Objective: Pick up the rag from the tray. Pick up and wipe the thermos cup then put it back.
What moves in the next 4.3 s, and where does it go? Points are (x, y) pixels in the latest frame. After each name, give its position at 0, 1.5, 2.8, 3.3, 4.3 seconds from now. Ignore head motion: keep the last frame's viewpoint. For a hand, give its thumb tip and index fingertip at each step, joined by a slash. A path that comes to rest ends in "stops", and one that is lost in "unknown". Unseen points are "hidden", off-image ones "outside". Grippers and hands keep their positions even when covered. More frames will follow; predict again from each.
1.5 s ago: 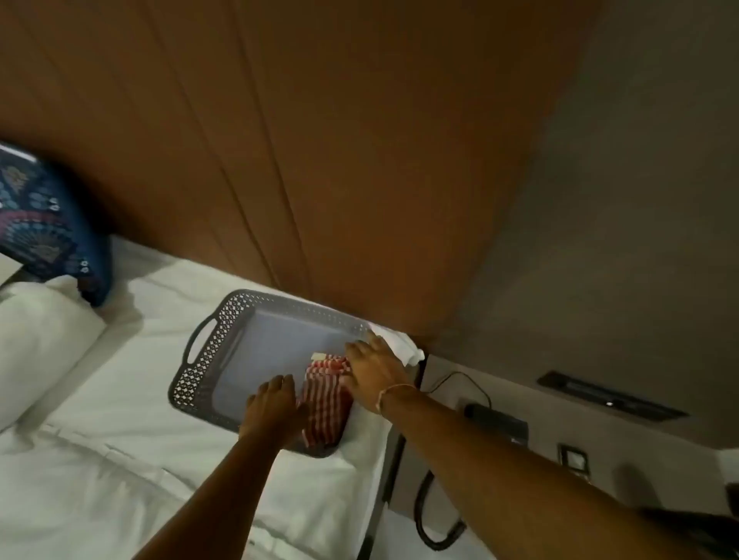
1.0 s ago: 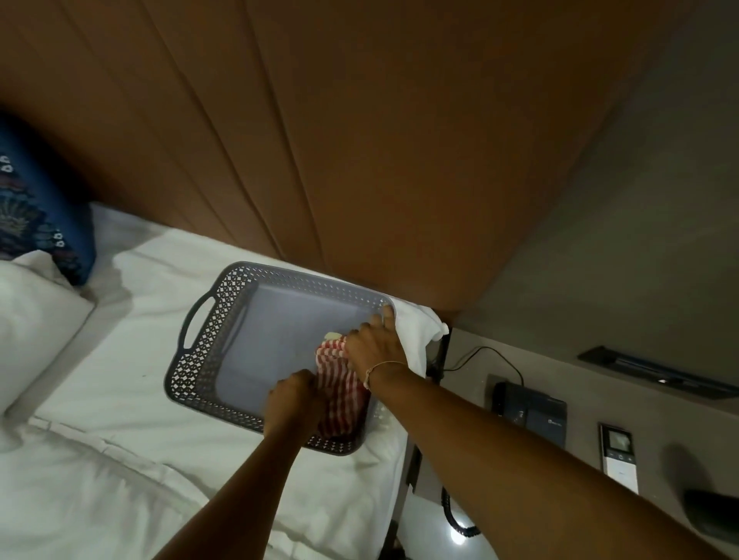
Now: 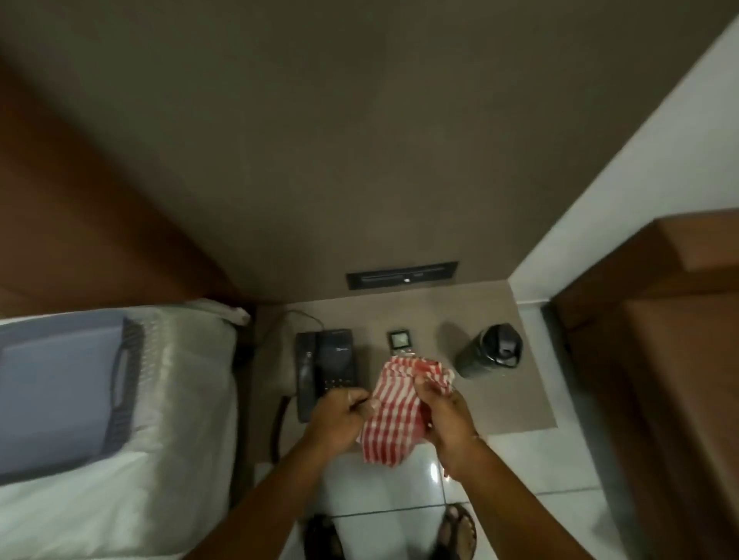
red and white checked rag: (400, 408) outside outside outside (613, 474)
green thermos with black lid: (488, 351) (542, 375) (580, 328) (611, 301) (511, 307)
left hand: (375, 405)/(375, 420) (675, 255)/(609, 274) outside/(675, 161) outside/(680, 137) (538, 278)/(506, 250)
right hand: (416, 378)/(419, 381) outside outside outside (617, 437)/(619, 419)

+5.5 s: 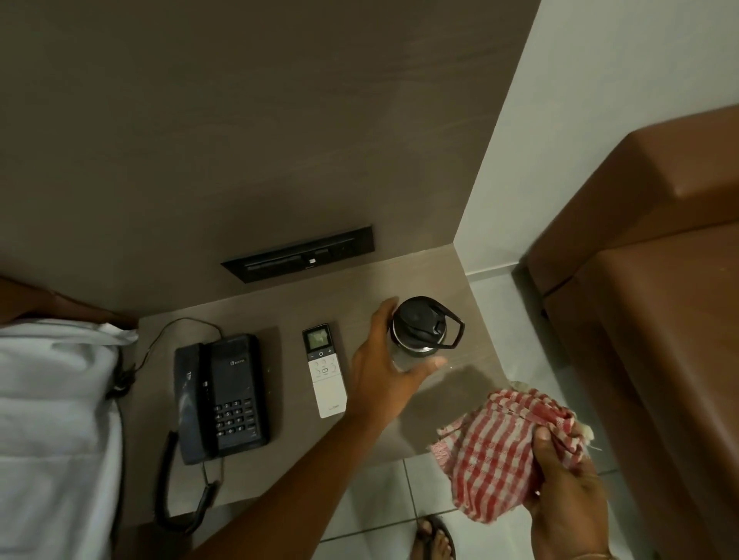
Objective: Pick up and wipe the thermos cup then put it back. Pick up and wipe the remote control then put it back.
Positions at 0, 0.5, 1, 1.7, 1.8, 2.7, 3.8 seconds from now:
red and white checked rag: (505, 453) (487, 470) (444, 513) hidden hidden hidden (486, 472)
white and black remote control: (324, 371) (323, 359) (229, 422) hidden hidden hidden (317, 377)
left hand: (448, 364)/(401, 301) (346, 368)/(311, 363) (204, 374)/(275, 399) unknown

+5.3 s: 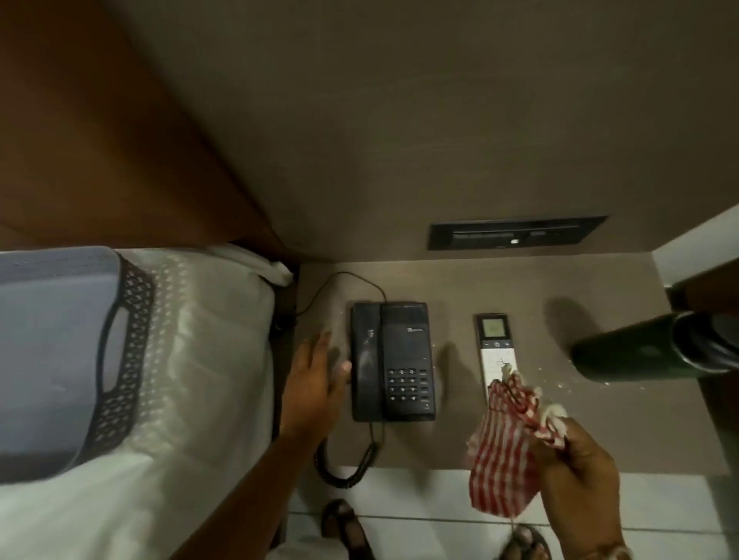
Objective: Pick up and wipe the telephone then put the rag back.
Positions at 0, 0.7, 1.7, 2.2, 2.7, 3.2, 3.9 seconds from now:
red and white checked rag: (510, 445) (431, 374) (387, 390) (399, 391) (374, 312) (384, 411) (438, 422)
left hand: (342, 361)/(328, 332) (353, 366)/(323, 318) stops
right hand: (526, 432)/(524, 410) (437, 377)/(433, 351) (402, 379)/(372, 346) (385, 441)/(358, 422) (375, 335)/(345, 310) (400, 398)/(379, 366) (436, 471)/(408, 419)

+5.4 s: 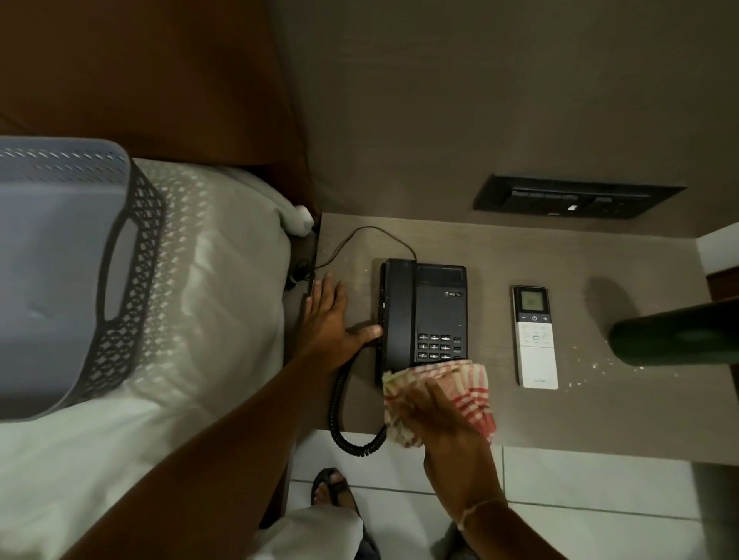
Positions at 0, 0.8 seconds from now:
red and white checked rag: (445, 396) (34, 285)
left hand: (377, 325)/(339, 278) outside
right hand: (432, 451)/(396, 408) (90, 219)/(115, 195)

